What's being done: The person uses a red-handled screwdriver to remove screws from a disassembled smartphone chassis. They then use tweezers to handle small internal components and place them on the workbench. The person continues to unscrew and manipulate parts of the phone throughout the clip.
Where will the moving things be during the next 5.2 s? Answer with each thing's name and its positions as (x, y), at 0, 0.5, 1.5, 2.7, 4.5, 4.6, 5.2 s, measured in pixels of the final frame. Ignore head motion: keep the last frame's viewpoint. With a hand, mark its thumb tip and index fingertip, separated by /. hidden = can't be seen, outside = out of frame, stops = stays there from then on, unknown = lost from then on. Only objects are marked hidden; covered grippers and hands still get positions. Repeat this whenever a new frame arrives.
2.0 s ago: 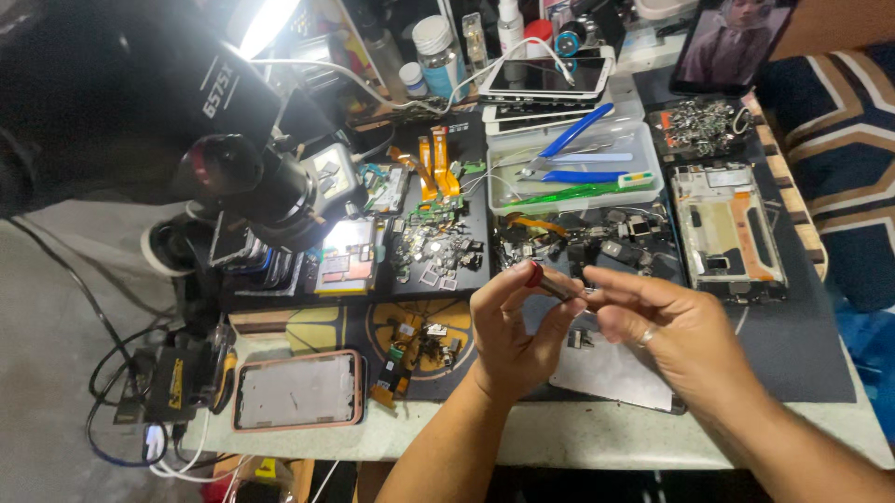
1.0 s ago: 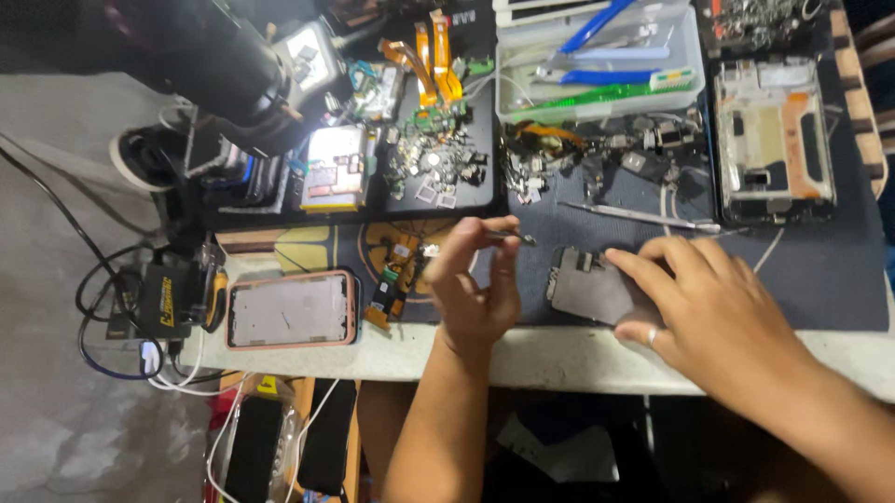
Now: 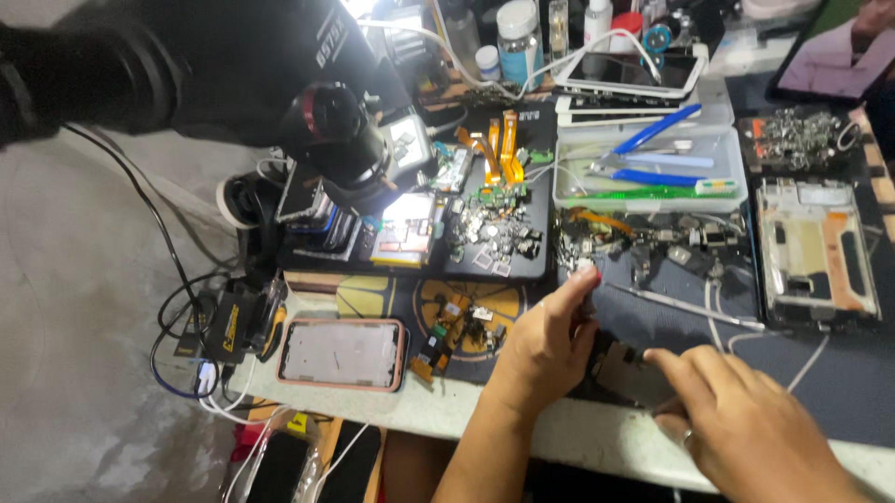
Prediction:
red-capped precision screwdriver: (582, 296) (586, 298) (597, 287) (586, 281) (579, 284) (543, 280) (469, 292)
gray metal phone backplate: (636, 376) (629, 379) outside hidden hidden hidden hidden
white phone screen assembly with metal brackets: hidden hidden hidden hidden hidden outside (617, 364)
left hand: (593, 324)/(585, 273) (594, 321)/(585, 271) (604, 310)/(592, 262) (600, 308)/(581, 256) (598, 307)/(566, 258) (579, 297)/(519, 260) (528, 289)/(413, 300)
right hand: (661, 426)/(659, 350) (652, 426)/(634, 357) outside outside unknown

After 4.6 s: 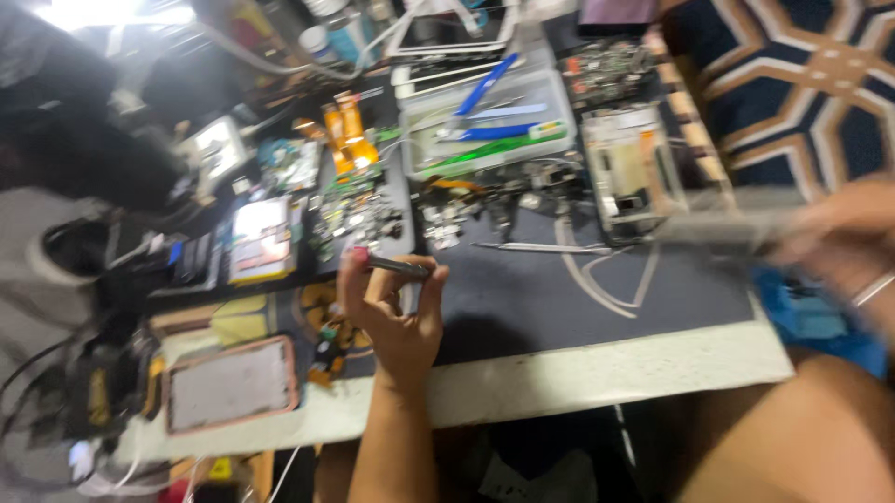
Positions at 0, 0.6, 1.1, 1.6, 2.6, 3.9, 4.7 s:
red-capped precision screwdriver: (393, 264) (317, 298) (310, 299) (324, 281) (338, 282) (399, 295) (405, 294)
white phone screen assembly with metal brackets: (734, 218) (504, 324) (510, 334) (505, 333) (531, 277) (522, 290) (520, 289)
white phone screen assembly: (734, 233) hidden hidden hidden (504, 332) stops
left hand: (441, 271)/(354, 252) (383, 277)/(250, 323) (380, 280)/(247, 316) (390, 276)/(262, 292) (398, 272)/(273, 282) (444, 289)/(351, 302) (447, 287)/(362, 301)
right hand: (808, 257)/(795, 210) (522, 383)/(480, 345) (584, 309)/(580, 280) (530, 369)/(531, 296) (577, 307)/(545, 268) (586, 329)/(537, 280) (588, 328)/(537, 285)

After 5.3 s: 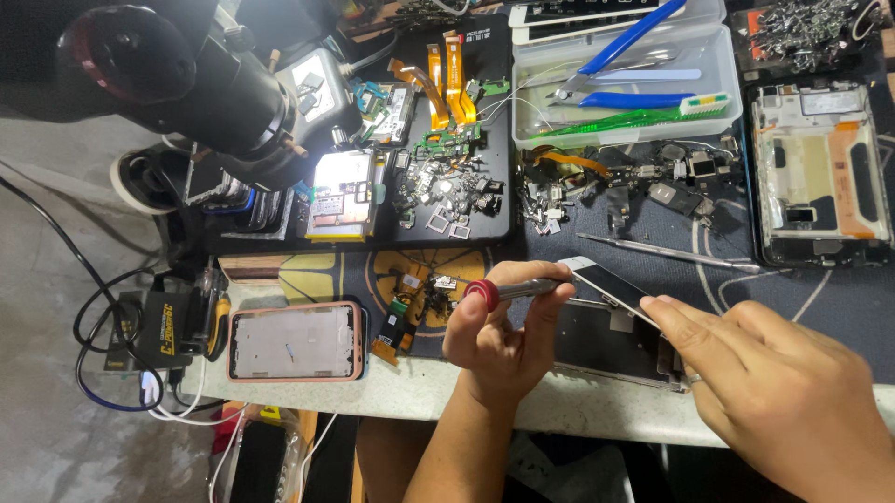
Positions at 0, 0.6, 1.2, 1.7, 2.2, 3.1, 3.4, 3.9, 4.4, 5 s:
red-capped precision screwdriver: (519, 289) (516, 299) (513, 297) (509, 303) (510, 297) (506, 296) (506, 294) (506, 294) (501, 290) (508, 273)
white phone screen assembly with metal brackets: (624, 293) (624, 294) (623, 291) (622, 293) (623, 291) (622, 293) (622, 292) (621, 292) (622, 293) (651, 296)
left hand: (560, 285)/(480, 292) (547, 296)/(481, 309) (526, 306)/(472, 310) (548, 300)/(466, 316) (536, 300)/(470, 310) (539, 298)/(461, 309) (549, 299)/(455, 306) (550, 301)/(454, 306) (541, 295)/(456, 301) (535, 294)/(448, 253)
right hand: (702, 358)/(655, 302) (704, 356)/(653, 298) (711, 360)/(657, 301) (711, 363)/(655, 302) (716, 363)/(659, 297) (716, 367)/(658, 298) (716, 366)/(656, 297) (717, 368)/(658, 299) (720, 367)/(659, 297) (683, 330)/(662, 297)

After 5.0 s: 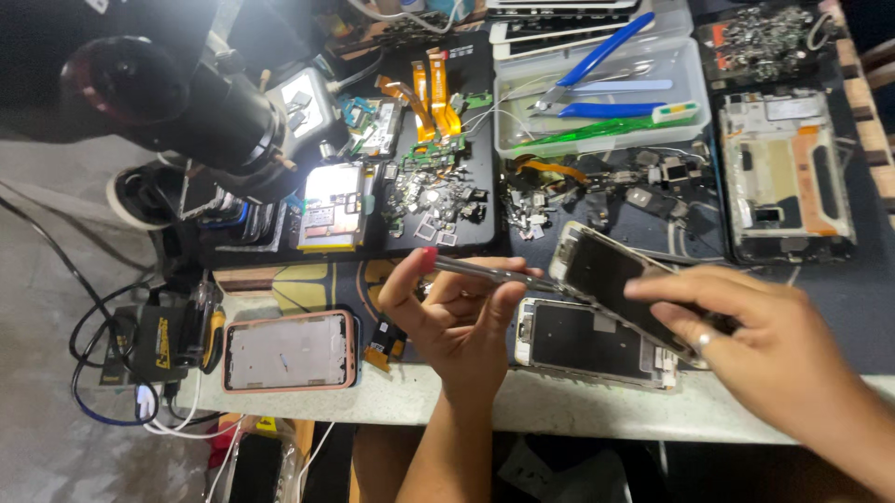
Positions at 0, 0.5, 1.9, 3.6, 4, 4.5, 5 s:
red-capped precision screwdriver: (489, 272) (523, 276) (475, 253) (505, 257) (539, 276) (512, 255) (553, 252)
white phone screen assembly with metal brackets: (629, 291) (625, 291) (543, 258) (570, 263) (602, 287) (593, 285) (596, 292)
left hand: (516, 291)/(432, 255) (542, 289)/(465, 251) (466, 259)/(421, 217) (500, 260)/(447, 218) (537, 286)/(491, 230) (538, 267)/(483, 258) (568, 265)/(547, 230)
right hand: (660, 322)/(639, 291) (643, 317)/(637, 304) (615, 388)/(601, 310) (784, 320)/(799, 232) (624, 306)/(621, 259) (627, 315)/(619, 278) (628, 318)/(610, 275)

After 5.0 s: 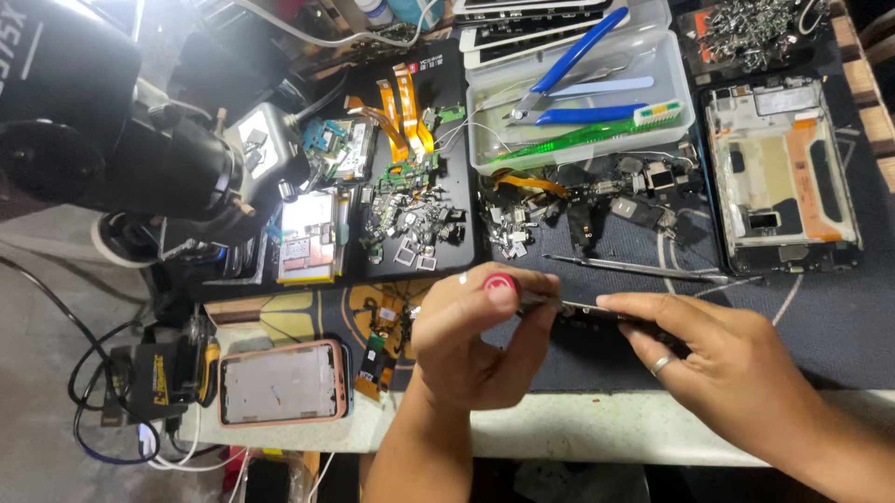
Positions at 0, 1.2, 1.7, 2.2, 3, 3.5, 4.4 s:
red-capped precision screwdriver: (523, 293) (542, 298) (549, 295) (555, 282) (569, 290) stops
left hand: (546, 300)/(507, 279) (570, 307)/(544, 295) (579, 312)/(555, 291) (577, 304)/(548, 275) (578, 310)/(570, 292) (578, 304)/(560, 282) (599, 311)/(569, 281)

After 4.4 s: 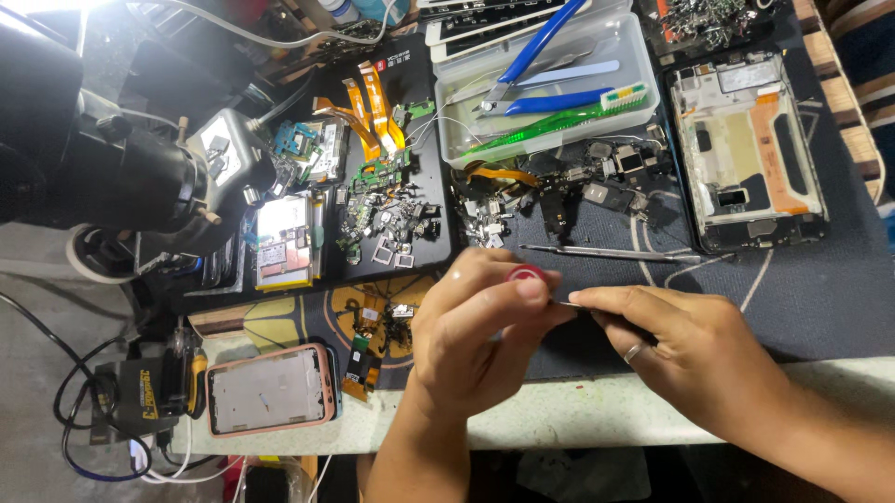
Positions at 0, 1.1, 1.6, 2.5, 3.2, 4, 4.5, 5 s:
red-capped precision screwdriver: (536, 285) (534, 281) (488, 268) (540, 274) (556, 271) (492, 290) (511, 323) (570, 333)
white phone screen assembly with metal brackets: (576, 306) (574, 306) (561, 304) (578, 312) (587, 315) (584, 302) (577, 325) (606, 325)
left hand: (569, 304)/(530, 277) (566, 299)/(523, 270) (516, 283)/(447, 253) (563, 297)/(508, 249) (580, 295)/(542, 251) (533, 296)/(449, 281) (557, 320)/(498, 318) (617, 341)/(564, 338)
right hand: (606, 335)/(584, 294) (603, 337)/(582, 295) (603, 336)/(584, 294) (605, 323)/(585, 294) (603, 313)/(583, 289) (602, 315)/(619, 252) (585, 339)/(569, 311) (581, 336)/(562, 317)

